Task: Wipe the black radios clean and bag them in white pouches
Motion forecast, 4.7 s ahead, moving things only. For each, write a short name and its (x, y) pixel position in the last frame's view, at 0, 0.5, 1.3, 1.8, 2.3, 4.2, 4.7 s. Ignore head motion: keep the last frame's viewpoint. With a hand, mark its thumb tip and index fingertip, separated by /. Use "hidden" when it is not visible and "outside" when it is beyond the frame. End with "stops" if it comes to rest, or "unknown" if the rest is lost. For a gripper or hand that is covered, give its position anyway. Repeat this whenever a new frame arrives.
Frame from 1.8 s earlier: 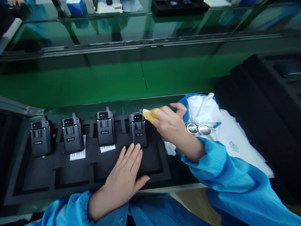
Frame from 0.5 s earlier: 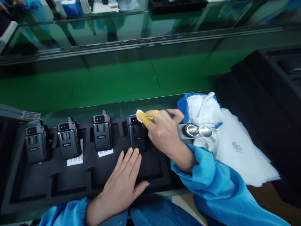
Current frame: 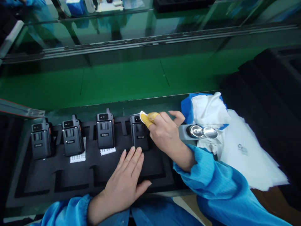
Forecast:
small white cleaning wipe: (142, 115) (153, 126) (135, 136) (193, 128) (170, 130) (193, 129) (136, 139)
left hand: (145, 177)/(144, 155) (147, 178)/(144, 155) (148, 178)/(143, 153) (147, 178)/(144, 155) (147, 179)/(144, 155) (138, 172)/(141, 164) (141, 173)/(142, 159)
right hand: (151, 119)/(147, 126) (165, 133)/(158, 137) (144, 141)/(143, 146) (198, 144)/(192, 144) (184, 143)/(172, 139) (207, 143)/(199, 144) (146, 145)/(141, 148)

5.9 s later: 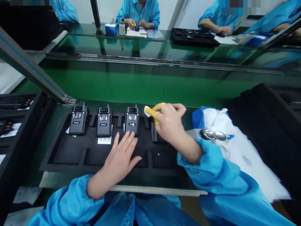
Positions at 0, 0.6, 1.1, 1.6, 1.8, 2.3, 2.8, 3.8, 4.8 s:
small white cleaning wipe: (147, 110) (131, 110) (129, 107) (129, 106) (138, 107) (131, 110) (136, 111) (131, 123) (142, 118)
right hand: (159, 116)/(149, 115) (137, 111)/(136, 116) (134, 109)/(135, 113) (135, 109)/(136, 115) (146, 108)/(144, 114) (137, 112)/(136, 116) (143, 111)/(141, 116) (138, 126)/(136, 128) (152, 122)/(146, 124)

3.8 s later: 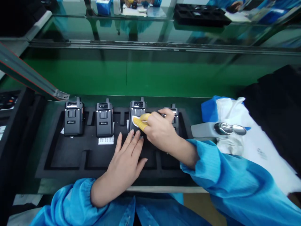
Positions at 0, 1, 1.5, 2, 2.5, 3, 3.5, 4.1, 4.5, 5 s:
small white cleaning wipe: (135, 120) (148, 113) (103, 102) (113, 102) (111, 103) (100, 112) (112, 111) (105, 122) (112, 122) (92, 103)
left hand: (142, 154)/(143, 138) (141, 156)/(141, 140) (112, 148)/(109, 135) (112, 148)/(110, 135) (112, 149)/(111, 135) (112, 148)/(111, 135) (112, 149)/(110, 136) (109, 147)/(108, 136) (110, 148)/(109, 137) (87, 148)/(86, 136)
right hand: (143, 123)/(140, 125) (160, 118)/(152, 120) (111, 103)/(108, 107) (117, 102)/(120, 108) (116, 103)/(118, 110) (109, 113)/(105, 117) (121, 110)/(115, 115) (109, 125)/(111, 128) (118, 123)/(120, 127) (101, 103)/(98, 108)

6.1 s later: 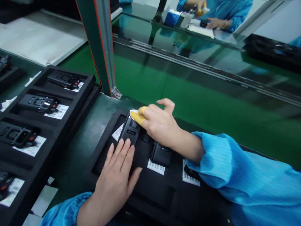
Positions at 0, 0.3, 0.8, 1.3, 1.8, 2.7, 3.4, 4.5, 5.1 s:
small white cleaning wipe: (133, 113) (148, 113) (140, 111) (129, 130) (124, 130) (141, 113) (146, 113) outside hidden
small white cleaning wipe: hidden hidden hidden hidden hidden hidden hidden outside (260, 223)
left hand: (136, 165)/(134, 147) (136, 165)/(134, 147) (136, 165)/(135, 148) (136, 165)/(135, 148) (136, 165)/(133, 147) (136, 165)/(134, 148) (136, 165)/(134, 148) (171, 212)/(182, 210) outside
right hand: (142, 115)/(139, 120) (158, 113)/(156, 119) (149, 113)/(147, 120) (139, 133)/(136, 135) (134, 135)/(135, 140) (151, 117)/(150, 123) (154, 117)/(152, 124) outside outside

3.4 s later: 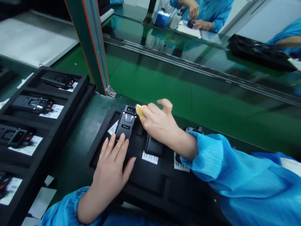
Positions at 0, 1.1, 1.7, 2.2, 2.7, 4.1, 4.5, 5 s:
small white cleaning wipe: (138, 109) outside hidden hidden outside stops
small white cleaning wipe: hidden outside (243, 202) outside outside outside outside outside
left hand: (131, 157)/(129, 141) (163, 194)/(172, 191) (183, 208)/(195, 208) outside outside outside outside outside
right hand: (146, 112)/(144, 119) outside (258, 224)/(244, 208) outside outside outside outside outside

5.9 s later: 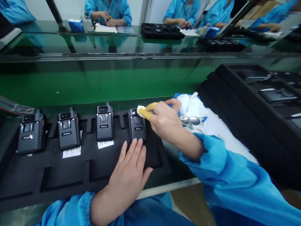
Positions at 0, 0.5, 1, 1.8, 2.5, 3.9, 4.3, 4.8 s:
small white cleaning wipe: (141, 110) (141, 110) (143, 111) (149, 117) (155, 123) (142, 140) (142, 126) (155, 126)
left hand: (148, 164)/(145, 147) (149, 164)/(146, 148) (149, 164)/(146, 150) (149, 165)/(147, 151) (150, 165)/(146, 152) (149, 166)/(146, 156) stops
right hand: (149, 113)/(142, 115) (146, 114)/(143, 118) (150, 114)/(147, 117) (158, 121)/(154, 126) (161, 130)/(160, 136) (157, 144)/(154, 152) (153, 131)/(148, 136) (166, 130)/(163, 138)

